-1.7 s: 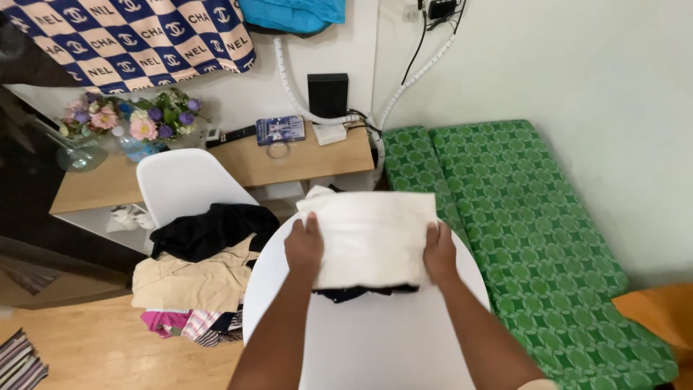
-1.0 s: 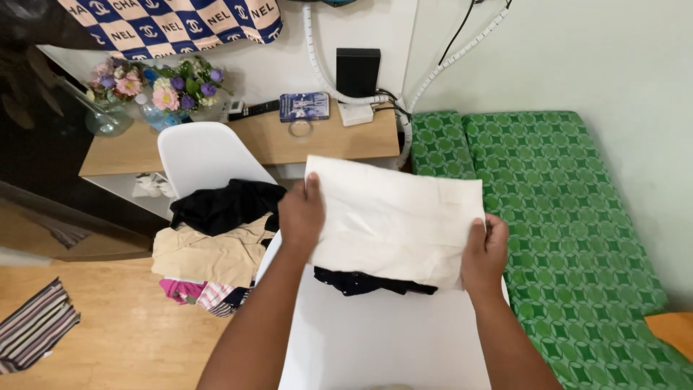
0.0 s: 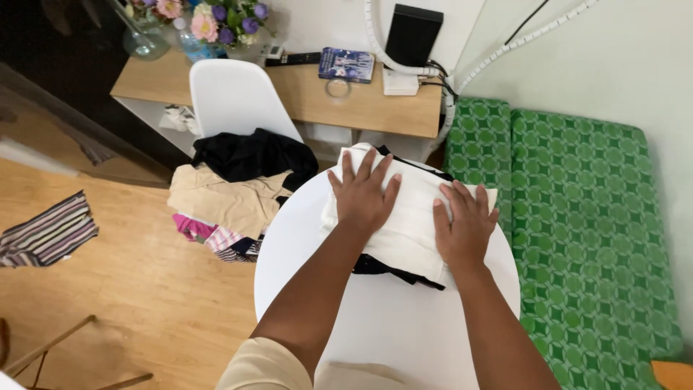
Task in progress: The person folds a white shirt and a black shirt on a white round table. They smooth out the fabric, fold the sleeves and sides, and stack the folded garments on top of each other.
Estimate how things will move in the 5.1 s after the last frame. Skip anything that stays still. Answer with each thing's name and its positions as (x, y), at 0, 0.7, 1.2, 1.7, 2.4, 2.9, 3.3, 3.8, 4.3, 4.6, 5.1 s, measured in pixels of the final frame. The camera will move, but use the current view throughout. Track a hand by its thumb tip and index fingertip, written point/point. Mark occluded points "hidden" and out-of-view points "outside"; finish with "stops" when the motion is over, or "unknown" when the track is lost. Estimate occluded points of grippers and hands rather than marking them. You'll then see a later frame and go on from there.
folded white shirt: (412, 214) (409, 197) stops
left hand: (397, 180)/(387, 158) (282, 323)/(249, 275) outside outside outside outside outside outside outside outside (3, 288)/outside
right hand: (435, 205)/(441, 190) (310, 330)/(311, 289) outside outside outside outside outside outside outside outside (17, 283)/(5, 232)

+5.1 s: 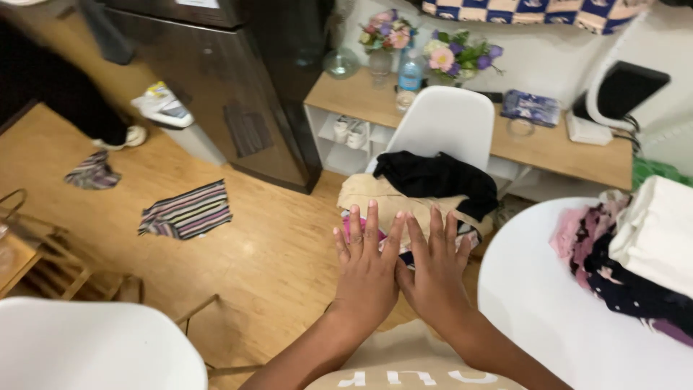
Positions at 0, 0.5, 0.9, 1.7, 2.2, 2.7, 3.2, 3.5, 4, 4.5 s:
black shirt: (436, 178) (436, 178) (436, 178) (436, 178) (436, 178) (436, 178) (436, 178) (436, 178) (425, 176) (434, 132)
left hand: (392, 265)/(400, 216) (398, 211)/(416, 164) (377, 184)/(395, 136) (354, 195)/(368, 150) (362, 182)/(373, 141) (381, 178)/(396, 143) (396, 176)/(407, 147) (398, 177)/(406, 151) (399, 172)/(406, 150) (390, 178)/(394, 150)
right hand: (395, 262)/(411, 216) (402, 216)/(429, 175) (379, 188)/(409, 150) (354, 198)/(381, 171) (362, 184)/(384, 162) (391, 188)/(411, 175) (411, 195)/(425, 191) (416, 197)/(428, 191) (420, 192)/(427, 189) (391, 161)/(386, 161)

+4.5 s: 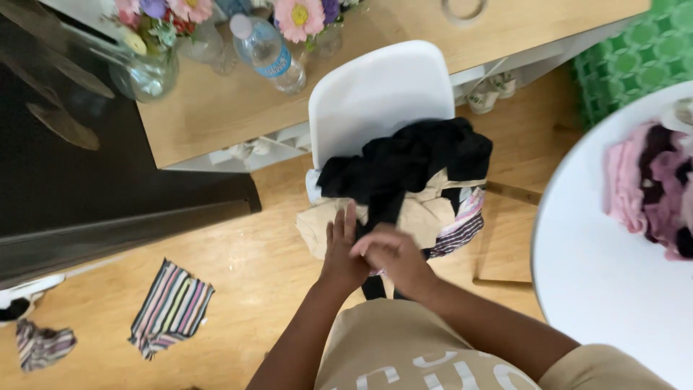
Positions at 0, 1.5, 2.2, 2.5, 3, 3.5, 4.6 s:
black shirt: (398, 168) outside outside outside outside outside outside
left hand: (374, 249)/(350, 202) outside outside outside outside outside outside
right hand: (366, 251)/(358, 255) outside outside outside outside outside outside

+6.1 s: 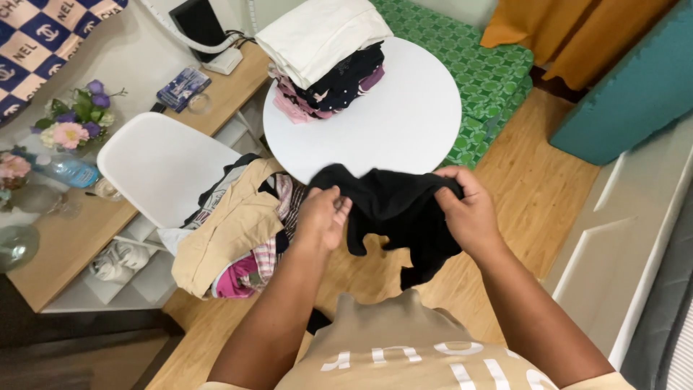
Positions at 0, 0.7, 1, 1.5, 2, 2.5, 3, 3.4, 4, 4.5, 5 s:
black shirt: (396, 211) (369, 241) (335, 235) (319, 234) (381, 231) (425, 243) (456, 228) (450, 216) (443, 200) (438, 156) (417, 125)
left hand: (335, 189)/(330, 186) (355, 220)/(357, 200) (320, 216)/(323, 197) (271, 204)/(272, 178) (339, 229)/(310, 180) (397, 211)/(400, 208) (451, 278)/(461, 249) (414, 178)/(434, 180) (432, 169)/(450, 175) (434, 129)/(448, 128) (396, 91)/(407, 93)
right hand: (441, 188)/(438, 178) (381, 211)/(368, 192) (354, 234)/(346, 199) (370, 235)/(360, 217) (417, 185)/(411, 179) (433, 236)/(429, 212) (437, 246)/(424, 244) (518, 197)/(508, 191) (471, 185)/(470, 191) (456, 161)/(456, 149) (451, 146)/(451, 140)

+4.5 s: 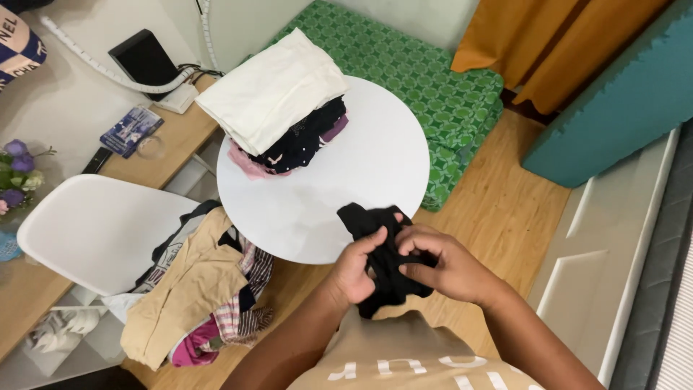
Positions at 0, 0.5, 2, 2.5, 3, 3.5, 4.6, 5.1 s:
black shirt: (386, 260) (362, 223) (412, 228) (399, 209) (400, 214) (365, 157) (375, 173) (373, 164)
left hand: (381, 227)/(398, 219) (333, 193)/(349, 189) (304, 276)/(293, 266) (294, 235)/(289, 229) (293, 241)/(309, 266) (307, 165)/(265, 173) (338, 180)/(309, 184) (368, 203)/(345, 198)
right hand: (404, 271)/(402, 258) (401, 242)/(402, 232) (492, 143)/(477, 138) (499, 115)/(493, 102) (492, 144)/(480, 140) (414, 95)/(429, 54) (372, 127)/(372, 117) (389, 127)/(380, 111)

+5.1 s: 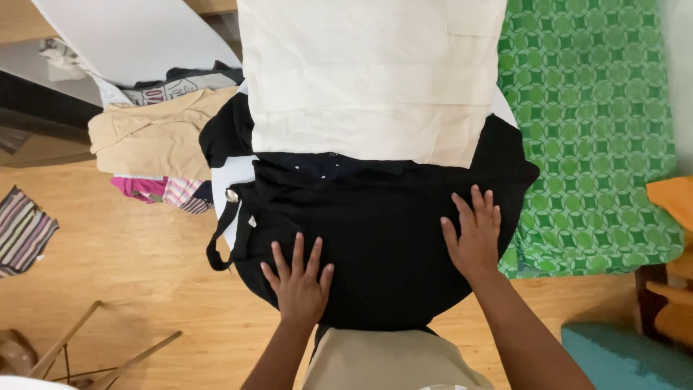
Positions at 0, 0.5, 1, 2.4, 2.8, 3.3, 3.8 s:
black shirt: (379, 238) (384, 230) (366, 228) (357, 236) (354, 260) (359, 251) (369, 247)
left hand: (330, 266)/(318, 239) (324, 218)/(322, 190) (264, 262)/(233, 248) (257, 289)/(273, 284) (244, 308)/(265, 295) (250, 323)/(259, 306) (254, 330)/(261, 328)
right hand: (443, 221)/(455, 197) (444, 210)/(449, 186) (387, 262)/(387, 234) (463, 293)/(461, 288) (402, 291)/(370, 297) (483, 274)/(482, 266) (509, 295)/(509, 290)

